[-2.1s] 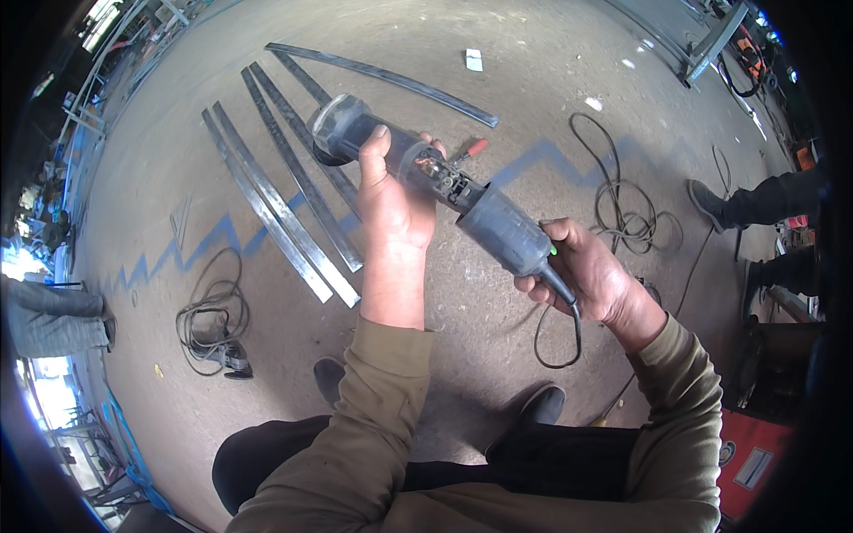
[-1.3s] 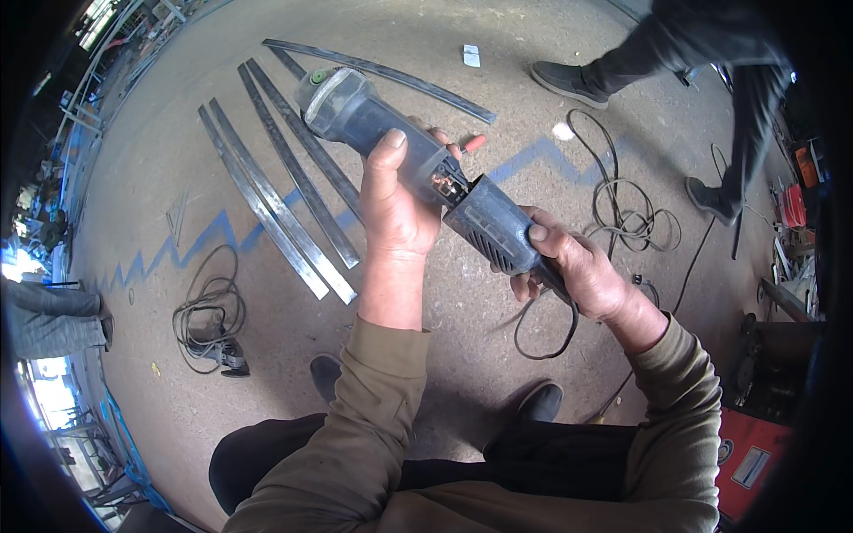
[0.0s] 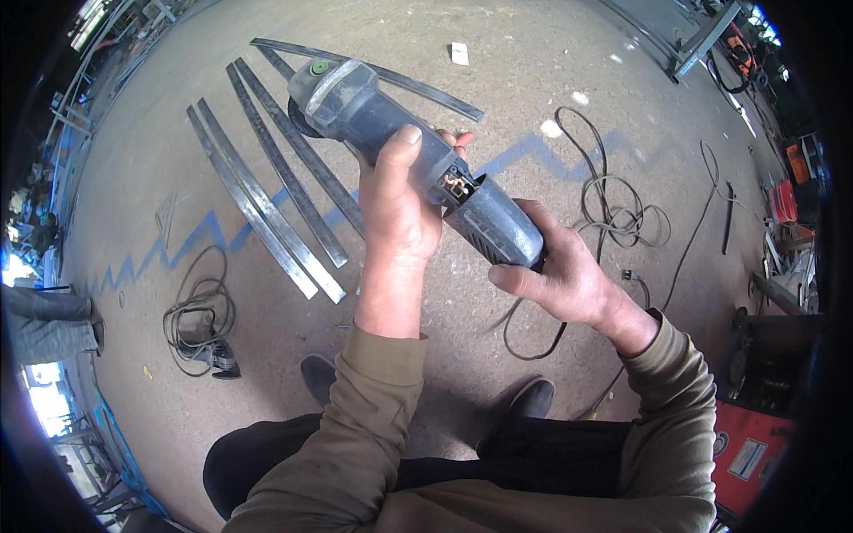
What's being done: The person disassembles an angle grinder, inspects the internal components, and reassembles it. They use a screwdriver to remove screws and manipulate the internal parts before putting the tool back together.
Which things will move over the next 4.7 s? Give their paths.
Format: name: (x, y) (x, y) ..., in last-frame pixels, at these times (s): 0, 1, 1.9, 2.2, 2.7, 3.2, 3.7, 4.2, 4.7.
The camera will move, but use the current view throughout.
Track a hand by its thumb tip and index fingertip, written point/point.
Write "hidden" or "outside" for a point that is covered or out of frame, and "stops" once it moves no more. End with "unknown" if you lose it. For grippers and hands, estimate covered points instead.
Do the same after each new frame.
angle grinder body: (376, 125) (386, 126) (407, 134) (410, 132) (411, 133) (405, 138) (399, 137) (391, 135) (392, 135)
black grinder rear cover: (496, 225) (504, 227) (505, 255) (507, 258) (502, 263) (497, 248) stops
left hand: (410, 126)/(420, 120) (439, 136)/(434, 125) (447, 136)/(435, 129) (456, 139)/(440, 131) (452, 139)/(444, 133) (431, 141)/(447, 137) (425, 149)/(440, 134) (423, 151)/(439, 132) (426, 158)/(438, 134)
right hand: (495, 278)/(503, 209) (505, 276)/(511, 206) (493, 231)/(485, 200) (495, 210)/(479, 201) (488, 215)/(475, 202) (477, 277)/(486, 226) (475, 278)/(482, 244) stops

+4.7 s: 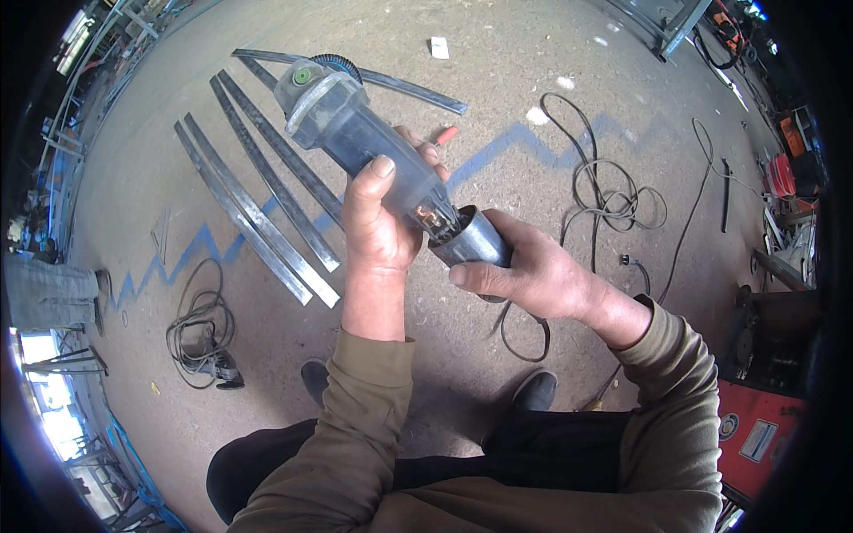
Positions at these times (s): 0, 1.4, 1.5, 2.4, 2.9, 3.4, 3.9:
angle grinder body: (357, 139) (374, 142) (377, 138) (328, 130) (319, 128) (310, 142) (332, 153)
black grinder rear cover: (472, 245) (489, 237) (492, 235) (515, 242) (512, 237) (492, 211) (483, 212)
left hand: (391, 158)/(407, 132) (426, 150)/(425, 139) (430, 150)/(425, 137) (403, 141)/(392, 109) (401, 148)/(379, 103) (356, 130)/(350, 121) (365, 134)/(364, 134)
right hand: (451, 277)/(469, 244) (475, 269)/(478, 225) (478, 270)/(477, 224) (506, 278)/(512, 198) (511, 271)/(516, 193) (498, 257)/(509, 174) (498, 246)/(507, 177)

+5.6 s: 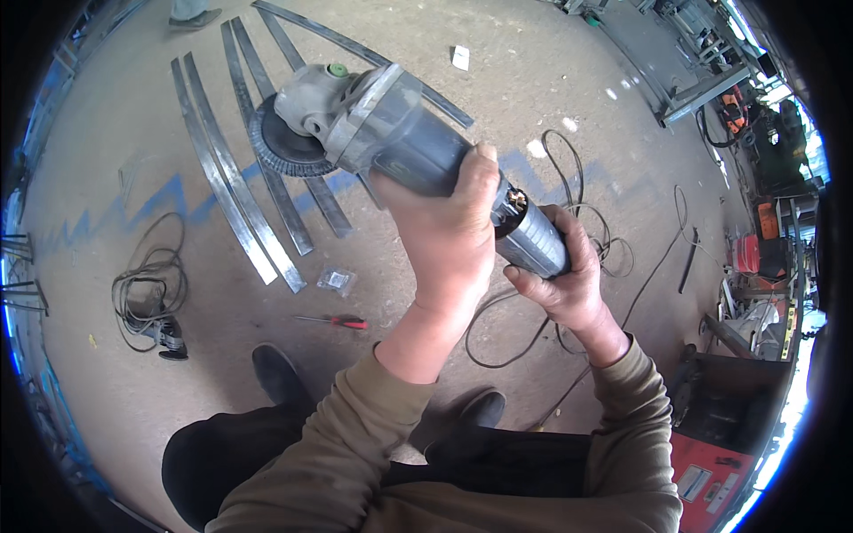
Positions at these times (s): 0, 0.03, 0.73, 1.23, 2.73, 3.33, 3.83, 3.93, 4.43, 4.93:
angle grinder body: (396, 137) (398, 137) (411, 128) (428, 101) (395, 110) (404, 129) (390, 135) (388, 134) (386, 133) (405, 137)
black grinder rear cover: (532, 241) (533, 242) (536, 238) (528, 234) (497, 244) (493, 251) (495, 248) (495, 248) (497, 257) (494, 267)
left hand: (483, 147)/(410, 131) (491, 150)/(411, 133) (495, 148)/(420, 115) (520, 132)/(460, 106) (408, 108)/(433, 105) (418, 133)/(438, 126) (403, 131)/(425, 127) (402, 131)/(424, 127) (408, 140)/(426, 126) (413, 146)/(436, 127)
right hand: (506, 278)/(539, 210) (505, 278)/(538, 210) (512, 282)/(538, 211) (514, 274)/(526, 204) (536, 220)/(482, 229) (528, 233)/(489, 235) (520, 267)/(485, 225) (510, 274)/(490, 223) (526, 262)/(483, 237) (528, 254)/(475, 255)

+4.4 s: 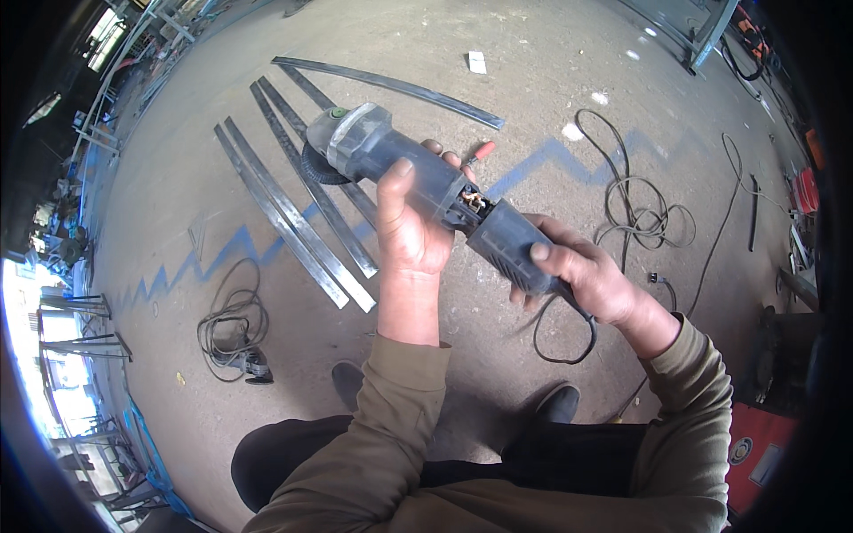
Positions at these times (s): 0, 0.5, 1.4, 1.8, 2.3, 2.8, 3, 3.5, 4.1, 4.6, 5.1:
angle grinder body: (386, 161) (400, 161) (433, 178) (515, 230) (537, 231) (539, 227) (538, 227) (528, 233) (517, 230) (528, 237) (525, 238)
black grinder rear cover: (514, 248) (511, 258) (519, 261) (553, 314) (567, 315) (569, 311) (571, 307) (567, 306) (570, 313) (562, 325) (556, 325)
left hand: (401, 163)/(423, 145) (404, 167)/(430, 144) (450, 178)/(466, 170) (525, 258)/(527, 216) (556, 258)/(544, 218) (563, 257)/(547, 217) (568, 261)/(547, 218) (556, 260)/(541, 230) (529, 226)/(523, 226) (551, 247)/(535, 237) (552, 249)/(535, 239)
right hand: (535, 247)/(505, 232) (531, 239)/(499, 250) (523, 292)/(531, 259) (545, 342)/(563, 293) (555, 336)/(575, 295) (554, 330)/(574, 291) (558, 324)/(581, 289) (565, 326)/(583, 292) (556, 329)/(568, 283) (562, 297)/(544, 296) (556, 299)/(540, 295)

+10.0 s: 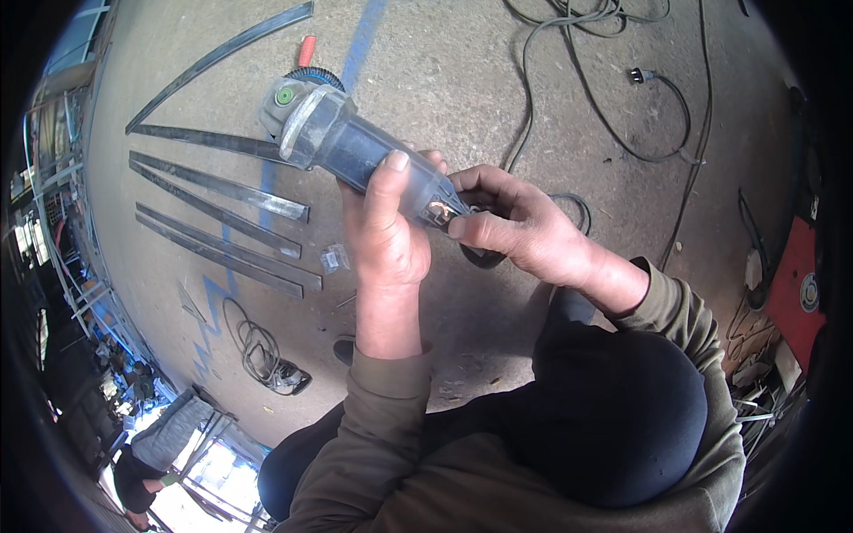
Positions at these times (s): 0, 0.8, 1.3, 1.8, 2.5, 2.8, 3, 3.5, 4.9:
left hand: (395, 153)/(391, 136) (402, 150)/(391, 134) (417, 156)/(397, 134) (396, 151)/(398, 138) (406, 153)/(397, 138) (409, 152)/(399, 141) (410, 150)/(398, 141) (413, 149)/(397, 138) (362, 147)/(366, 141)
right hand: (453, 225)/(447, 198) (453, 220)/(449, 202) (464, 223)/(455, 207) (459, 226)/(451, 206) (462, 226)/(460, 181) (462, 225)/(460, 192) (460, 225)/(462, 193) (463, 223)/(462, 192) (461, 269)/(460, 187)

